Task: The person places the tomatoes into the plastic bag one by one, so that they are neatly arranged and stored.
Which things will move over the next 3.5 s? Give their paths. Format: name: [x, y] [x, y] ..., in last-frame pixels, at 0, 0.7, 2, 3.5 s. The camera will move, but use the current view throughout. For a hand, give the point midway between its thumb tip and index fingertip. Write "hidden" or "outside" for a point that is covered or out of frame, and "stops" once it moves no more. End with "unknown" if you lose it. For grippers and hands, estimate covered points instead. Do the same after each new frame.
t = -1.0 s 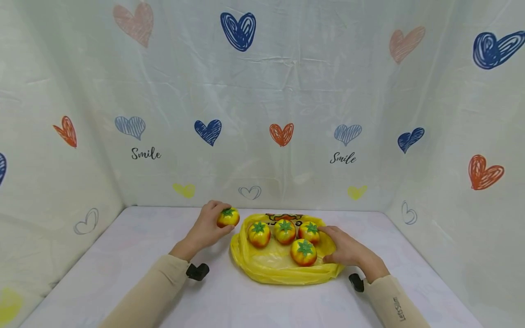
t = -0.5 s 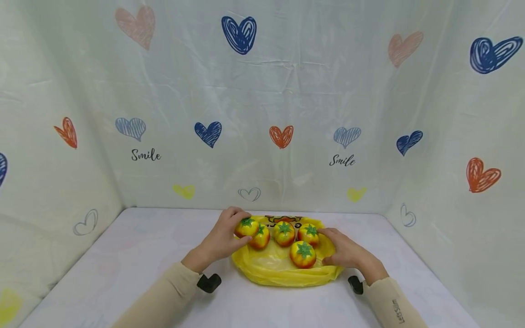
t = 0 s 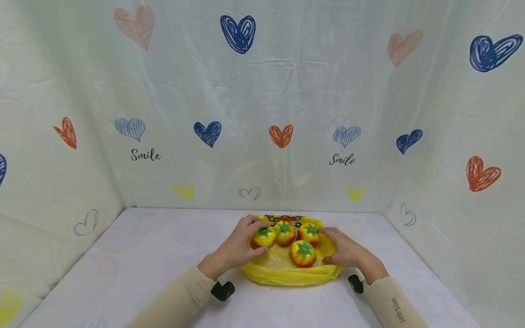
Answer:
yellow-red tomato with green top: [264, 238] [275, 246] [279, 253] [277, 253]
left hand: [266, 241] [277, 251] [281, 257] [278, 254]

